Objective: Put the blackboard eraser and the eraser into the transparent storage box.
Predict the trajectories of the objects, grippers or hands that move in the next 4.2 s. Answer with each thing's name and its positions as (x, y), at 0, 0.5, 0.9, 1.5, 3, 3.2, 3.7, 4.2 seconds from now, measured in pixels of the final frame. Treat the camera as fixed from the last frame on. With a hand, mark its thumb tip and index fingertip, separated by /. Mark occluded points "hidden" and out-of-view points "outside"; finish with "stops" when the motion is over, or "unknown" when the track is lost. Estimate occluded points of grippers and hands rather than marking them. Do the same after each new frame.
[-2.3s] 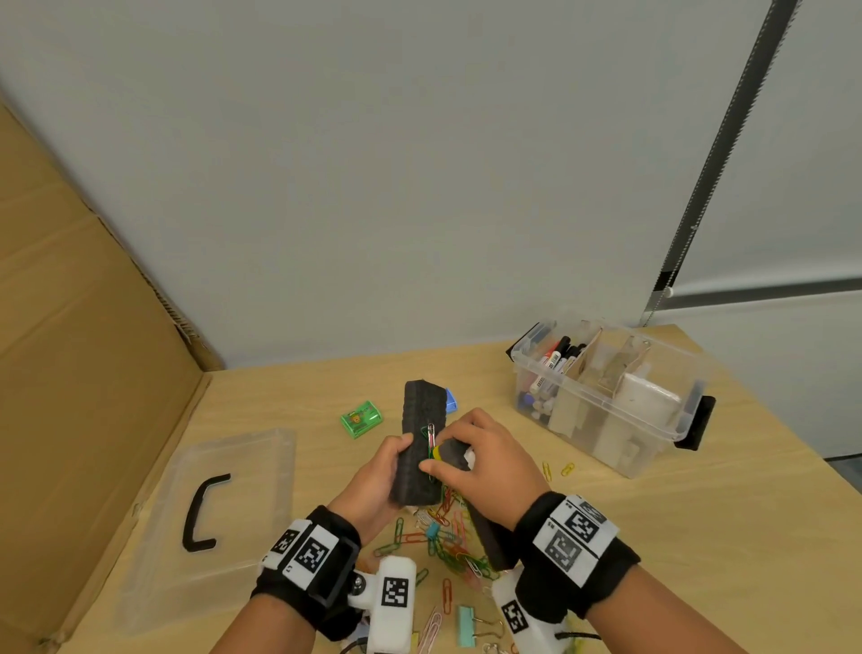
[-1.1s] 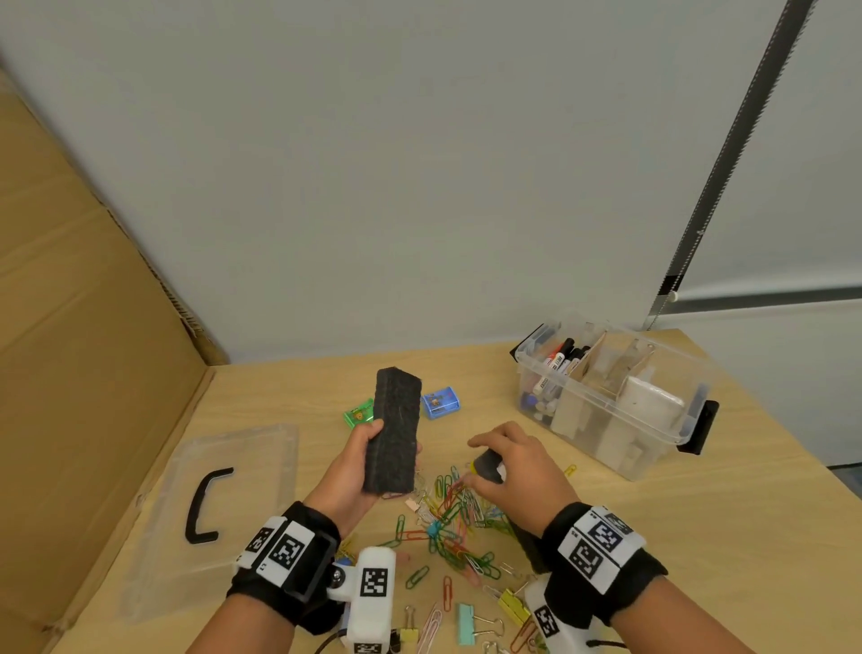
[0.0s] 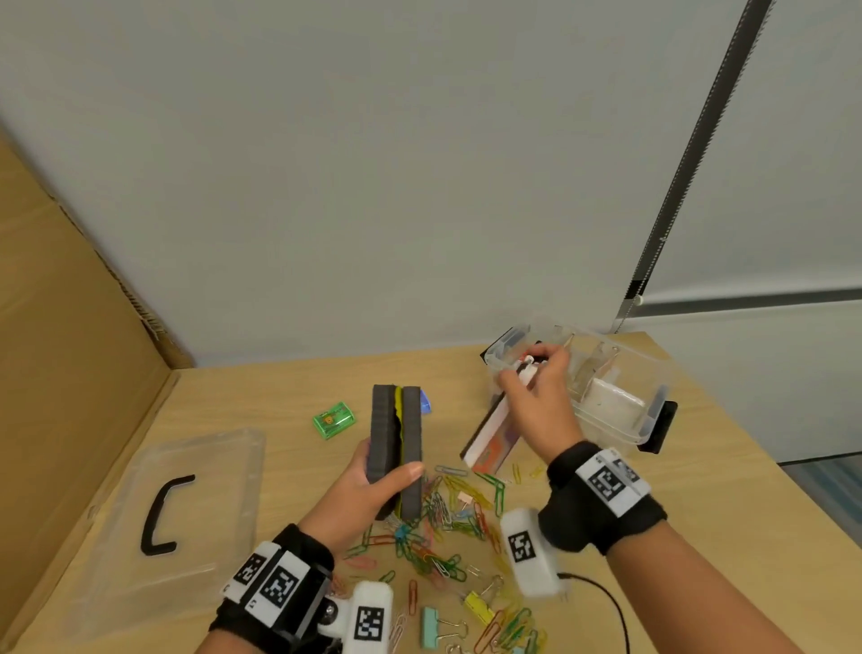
blue and dark grey blackboard eraser: (382, 449) (420, 431) (438, 431) (435, 439) (433, 434) (439, 436) (437, 437) (492, 421)
yellow and dark grey blackboard eraser: (409, 449) (447, 428) (467, 427) (464, 433) (578, 359) (565, 364) (563, 386) (598, 371)
eraser with orange and purple label: (496, 430) (584, 346) (571, 376) (575, 388) hidden hidden hidden hidden
left hand: (423, 466)/(405, 431) (448, 442)/(439, 423) (467, 440)/(457, 421) (471, 440)/(446, 422) (467, 453)/(441, 433) (480, 454)/(444, 434) (479, 464)/(437, 435) (518, 462)/(481, 422)
right hand: (498, 367)/(525, 350) (591, 325)/(591, 299) (568, 354)/(575, 355) (567, 349)/(556, 350) (586, 333)/(568, 321) (576, 335)/(576, 324) (566, 374)/(571, 364) (516, 380)/(509, 390)

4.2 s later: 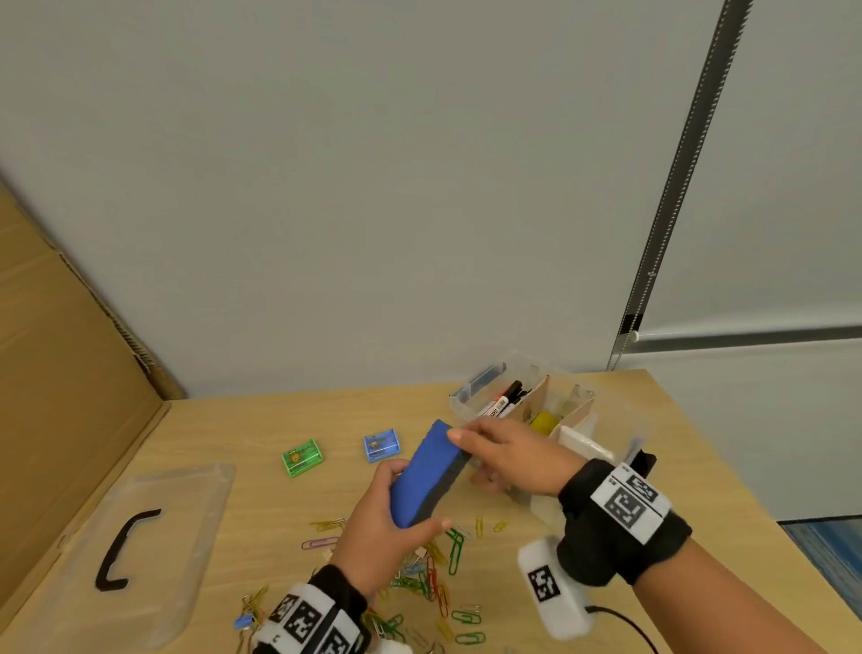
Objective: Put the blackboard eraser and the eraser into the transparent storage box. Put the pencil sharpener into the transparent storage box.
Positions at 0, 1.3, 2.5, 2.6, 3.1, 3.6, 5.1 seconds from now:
blue and dark grey blackboard eraser: (430, 473) (518, 429) (530, 439) stops
green pencil sharpener: (303, 457) (303, 457) (303, 457) (303, 457) (310, 461) (310, 480) (448, 442)
blue pencil sharpener: (381, 445) (381, 445) (381, 445) (381, 445) (374, 445) (384, 406) hidden
left hand: (453, 521)/(423, 472) (482, 454)/(470, 428) (345, 493)/(343, 452) (319, 483)/(318, 444) (288, 476)/(310, 449) (289, 494)/(310, 461) (457, 467)/(434, 392)
right hand: (453, 431)/(454, 439) (520, 406)/(527, 385) (419, 426)/(404, 409) (394, 436)/(382, 417) (367, 459)/(374, 438) (369, 429)/(370, 399) (478, 414)/(473, 409)

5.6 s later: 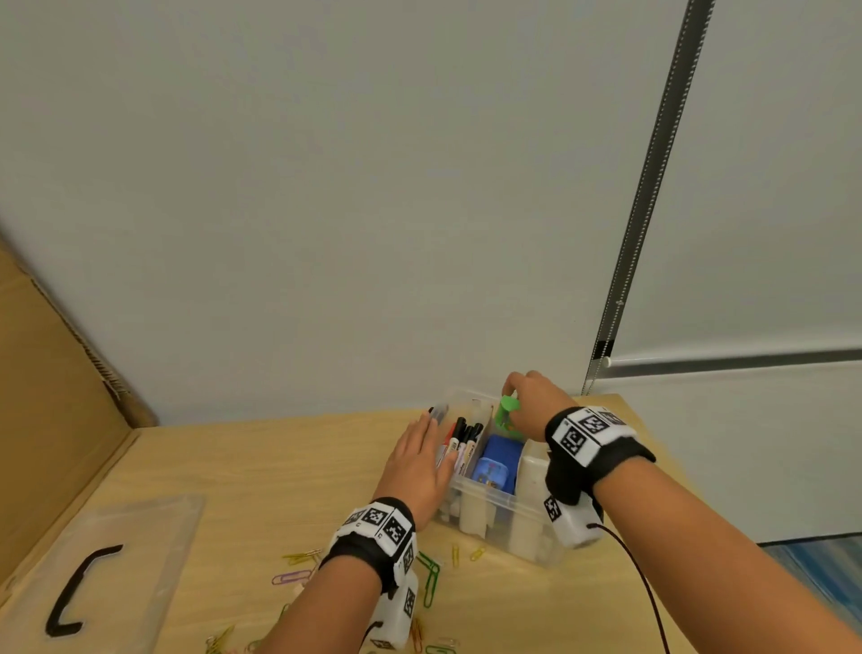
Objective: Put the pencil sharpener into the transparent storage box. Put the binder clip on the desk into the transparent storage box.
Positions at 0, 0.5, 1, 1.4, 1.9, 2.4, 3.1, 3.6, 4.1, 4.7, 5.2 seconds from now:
green pencil sharpener: (508, 411) (501, 446) stops
bright yellow binder clip: hidden hidden hidden hidden outside outside outside outside outside outside (398, 604)
left hand: (453, 450)/(434, 414) (450, 450)/(432, 415) (450, 450)/(433, 416) (453, 450)/(434, 416) (293, 542)/(309, 514) (315, 588)/(319, 566) (293, 570)/(308, 569) (313, 616)/(329, 595) (299, 594)/(295, 598) outside outside
right hand: (513, 411)/(509, 396) (511, 433)/(513, 409) (512, 449)/(513, 420) (505, 432)/(504, 417) (460, 490)/(452, 491) (419, 576)/(395, 557) (402, 568)/(405, 568) (374, 631)/(388, 638) outside outside (392, 581)/(401, 620)

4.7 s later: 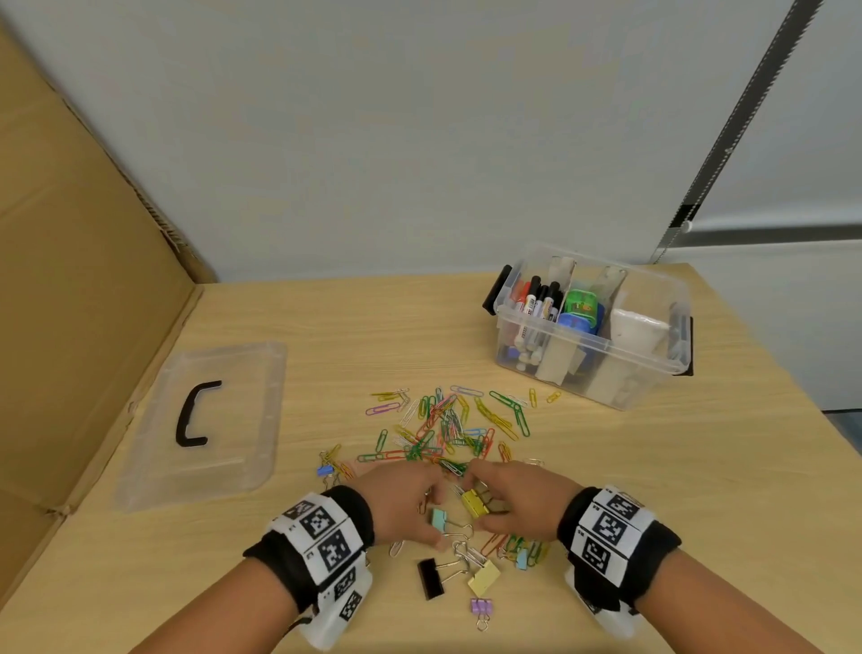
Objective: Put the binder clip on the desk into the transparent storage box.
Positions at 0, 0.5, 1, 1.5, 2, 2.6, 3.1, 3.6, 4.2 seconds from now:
bright yellow binder clip: (474, 503) (502, 427) (618, 290) hidden hidden hidden hidden hidden hidden
mint green binder clip: (438, 519) (427, 498) (433, 421) (471, 421) (633, 301) hidden hidden hidden hidden
large black binder clip: (431, 577) (431, 577) (431, 577) (431, 577) (431, 577) (431, 577) (431, 577) (429, 580) (447, 478)
left hand: (447, 538)/(440, 499) (436, 510)/(433, 479) (443, 431)/(433, 412) (482, 433)/(476, 413) (623, 298)/(627, 275) (642, 276)/(666, 262) (427, 393)/(440, 370) (373, 560)/(385, 506) (373, 518)/(363, 523)
right hand: (471, 522)/(463, 485) (498, 408)/(508, 438) (625, 283)/(597, 295) (647, 269)/(644, 268) (675, 326)/(680, 302) (675, 326)/(683, 304) (653, 325)/(672, 286) (427, 607)/(408, 550) (433, 492)/(431, 491)

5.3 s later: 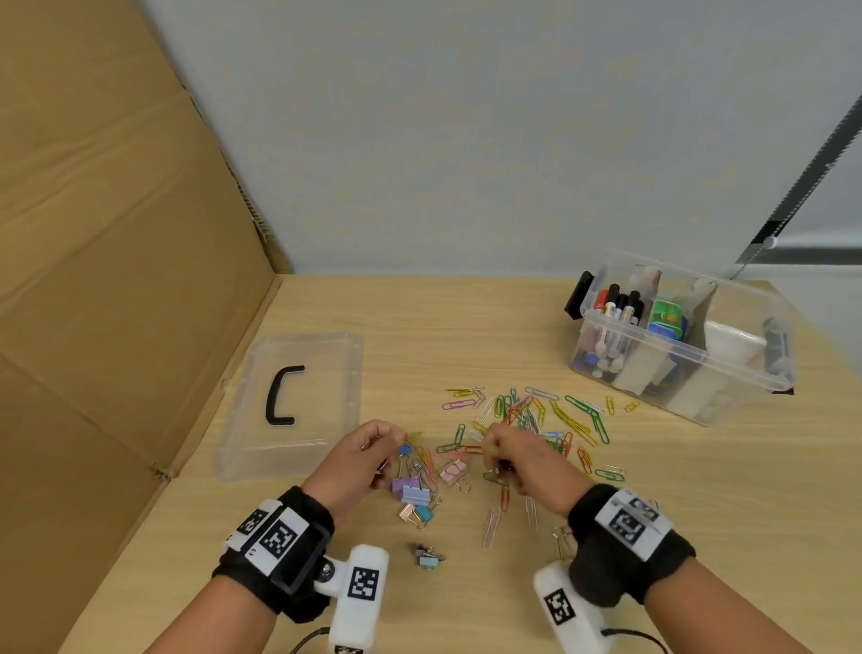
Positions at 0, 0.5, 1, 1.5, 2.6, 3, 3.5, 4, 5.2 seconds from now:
large black binder clip: (504, 465) (513, 458) (521, 451) (530, 445) (694, 334) (742, 302) hidden hidden hidden
pink binder clip: (453, 471) (453, 470) (458, 486) hidden (734, 298) hidden hidden hidden hidden
lavender blue binder clip: (416, 496) (414, 499) (411, 493) (420, 443) (486, 413) (518, 395) (597, 381) hidden hidden
left hand: (402, 436)/(410, 444) (422, 513)/(424, 486) (424, 498)/(428, 484) (434, 446)/(426, 441) (508, 417)/(494, 415) (545, 392)/(528, 388) (627, 381)/(613, 372) (765, 312)/(747, 301) (499, 379)/(508, 366)
right hand: (495, 444)/(487, 468) (467, 458)/(466, 462) (449, 493)/(462, 472) (507, 423)/(507, 428) (731, 284)/(698, 301) (726, 272)/(722, 288) (768, 340)/(783, 315) (766, 342)/(785, 311) (751, 352)/(767, 312)

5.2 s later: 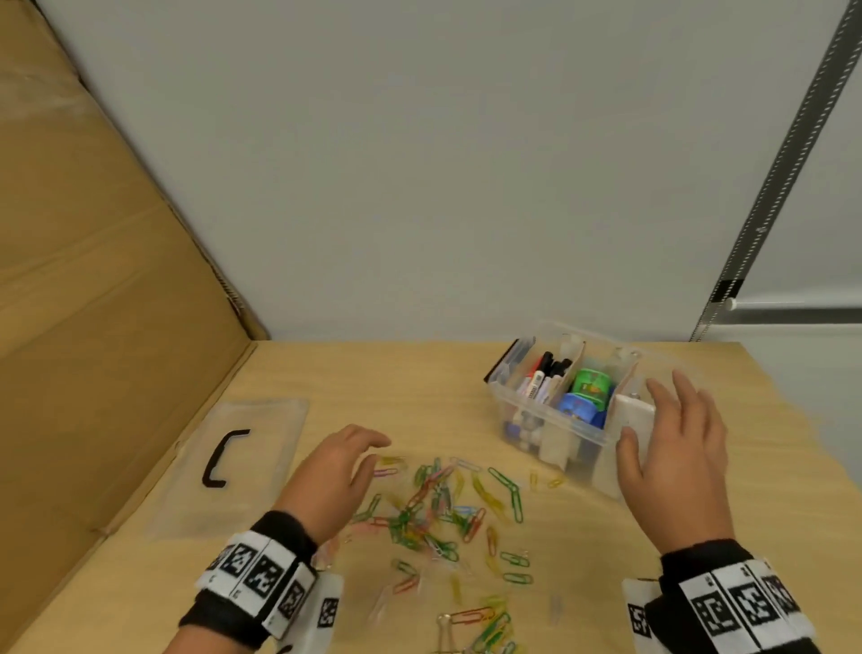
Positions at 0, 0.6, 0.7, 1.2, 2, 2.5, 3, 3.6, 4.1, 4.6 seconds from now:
purple binder clip: hidden (293, 563) (297, 561) (272, 533) (244, 508) (226, 492) (225, 496) (245, 493) (267, 495) (367, 479)
small light blue binder clip: hidden (302, 639) (308, 629) (342, 581) (396, 506) hidden hidden hidden hidden hidden
small teal binder clip: (309, 586) (309, 586) (309, 586) (309, 586) (393, 490) hidden hidden hidden (366, 449) hidden
small cream binder clip: (296, 584) (296, 584) (296, 584) (296, 584) (306, 573) (262, 482) (260, 485) (278, 484) (300, 483) (395, 469)
small bright blue binder clip: (317, 518) (317, 518) (317, 518) (317, 518) (317, 518) (317, 518) (308, 503) (323, 530) (352, 452) hidden
left hand: (381, 453)/(396, 440) (296, 566)/(322, 550) (301, 559)/(324, 543) (284, 542)/(293, 530) (309, 570)/(310, 558) (263, 486)/(261, 486) (260, 488)/(256, 488) (280, 484)/(274, 487) (300, 484)/(294, 489) (398, 471)/(392, 472)
right hand: (636, 432)/(655, 390) (303, 643)/(303, 622) (311, 626)/(311, 618) (325, 557)/(325, 561) (401, 481)/(385, 487) (334, 501)/(320, 504) (311, 506)/(309, 494) (322, 528)/(324, 509) (345, 456)/(350, 449) (651, 365)/(652, 369)

